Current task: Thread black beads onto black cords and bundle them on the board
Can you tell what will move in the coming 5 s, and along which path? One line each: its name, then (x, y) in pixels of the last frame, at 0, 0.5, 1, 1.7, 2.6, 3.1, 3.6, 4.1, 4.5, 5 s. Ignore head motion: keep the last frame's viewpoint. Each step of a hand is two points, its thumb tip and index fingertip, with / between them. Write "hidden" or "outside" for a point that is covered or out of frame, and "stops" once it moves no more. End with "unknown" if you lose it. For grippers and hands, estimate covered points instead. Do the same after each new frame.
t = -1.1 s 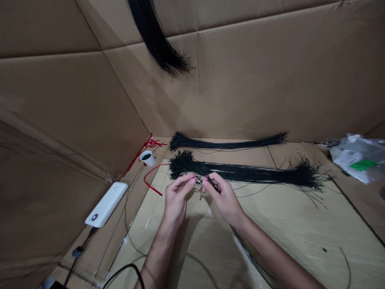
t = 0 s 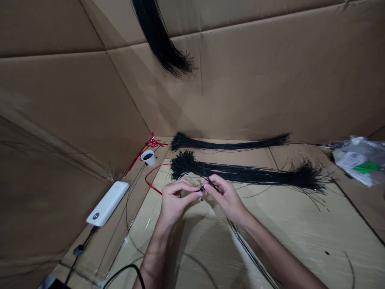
small bunch of beaded black cords: (239, 237) (239, 237) (241, 237) (250, 236) (275, 239) outside outside (344, 276) (330, 252) (304, 245)
left hand: (203, 194)/(200, 191) (200, 190)/(196, 186) (201, 185)/(197, 182) (209, 190)/(206, 190) (212, 198)/(208, 196) (229, 211)/(221, 199) (265, 258)/(253, 260) (219, 243)/(211, 251) (172, 211)/(169, 223) (181, 225)/(182, 235)
right hand: (204, 185)/(204, 190) (203, 185)/(203, 190) (204, 183)/(205, 187) (209, 183)/(211, 192) (215, 193)/(218, 197) (250, 212)/(252, 225) (291, 273)/outside outside outside (368, 264)/(362, 273)

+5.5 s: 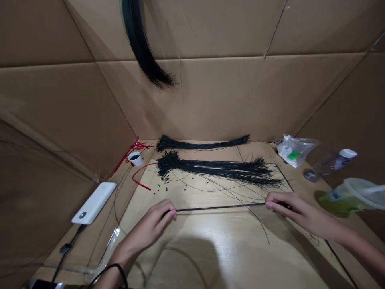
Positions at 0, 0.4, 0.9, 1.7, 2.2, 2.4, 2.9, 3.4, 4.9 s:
small bunch of beaded black cords: (244, 206) (243, 219) (240, 218) (255, 225) (252, 226) (241, 223) (243, 223) (241, 223) (249, 229)
left hand: (175, 210)/(175, 220) (182, 216)/(180, 221) (196, 211)/(196, 214) (201, 203)/(203, 200) (188, 205)/(186, 201) (189, 204)/(189, 202) (189, 203)/(189, 203) (190, 203)/(188, 200) (190, 200)/(189, 201)
right hand: (267, 203)/(273, 214) (265, 207)/(260, 204) (252, 211)/(240, 209) (212, 193)/(212, 197) (211, 192)/(210, 193) (202, 203)/(201, 201) (204, 199)/(205, 202) (200, 204)/(199, 208) (205, 202)/(206, 207)

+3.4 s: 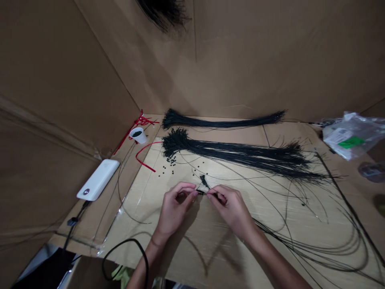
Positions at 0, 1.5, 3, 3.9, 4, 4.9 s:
small bunch of beaded black cords: (262, 226) (274, 237) (235, 214) (233, 215) (234, 216) (242, 224)
left hand: (197, 192)/(195, 188) (198, 189)/(196, 188) (211, 182)/(208, 181) (211, 183)/(206, 182) (209, 183)/(205, 182) (197, 188)/(196, 186)
right hand: (210, 194)/(208, 198) (216, 193)/(216, 198) (215, 184)/(215, 188) (214, 186)/(215, 190) (215, 186)/(216, 189) (231, 173)/(223, 173)

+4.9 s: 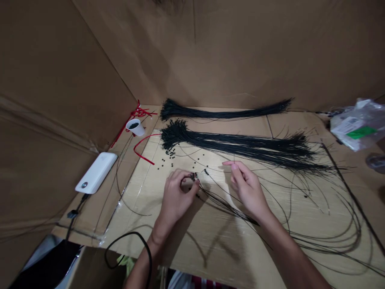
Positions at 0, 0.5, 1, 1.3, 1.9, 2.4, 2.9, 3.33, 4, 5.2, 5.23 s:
small bunch of beaded black cords: (242, 216) (247, 218) (244, 221) (244, 221) (244, 221) (244, 221) (244, 221) (260, 229) (262, 231) (228, 208) (228, 209)
single thin black cord: (230, 193) (220, 171) (239, 178) (233, 181) (195, 179) (125, 195) (112, 189) (112, 184) hidden hidden hidden
left hand: (197, 180)/(195, 179) (209, 172)/(209, 174) (219, 169)/(225, 168) (228, 179)/(226, 176) (122, 177)/(129, 173) outside (79, 114)/(80, 114) (115, 127)/(106, 119) (198, 203)/(198, 197) (218, 176)/(214, 177) (218, 176)/(214, 178)

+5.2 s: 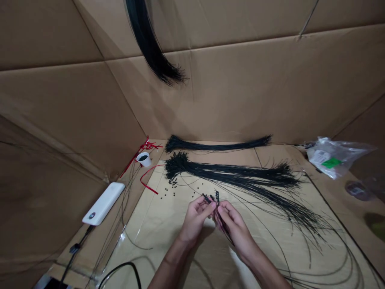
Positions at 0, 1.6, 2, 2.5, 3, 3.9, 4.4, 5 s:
small bunch of beaded black cords: (230, 239) (211, 237) (202, 215) (224, 200) (231, 195) (228, 203) (204, 185) (228, 230)
single beaded black cord: hidden hidden hidden (190, 192) (212, 234) (191, 184) (187, 186) (186, 197)
left hand: (217, 203)/(215, 206) (206, 203)/(204, 200) (211, 215)/(208, 210) (184, 167)/(180, 173) (194, 189)/(192, 192) (215, 206)/(216, 195) (172, 200)/(172, 202) (178, 206)/(183, 203)

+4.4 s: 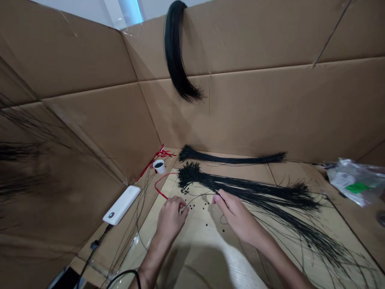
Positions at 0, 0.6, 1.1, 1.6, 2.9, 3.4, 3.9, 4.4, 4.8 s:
small bunch of beaded black cords: (219, 195) (243, 244) (263, 270) (245, 218) outside outside (302, 284) stops
single beaded black cord: (202, 195) (202, 205) hidden hidden hidden hidden hidden hidden hidden
left hand: (185, 207)/(185, 209) (194, 212)/(199, 211) (198, 226)/(207, 226) (194, 213)/(204, 218) (203, 257)/(203, 261) (225, 256)/(225, 256) (225, 230)/(219, 224) (227, 227)/(225, 231) (227, 226)/(226, 229)
right hand: (217, 195)/(216, 208) (203, 195)/(206, 207) (207, 218)/(213, 234) (266, 225)/(278, 246) unknown

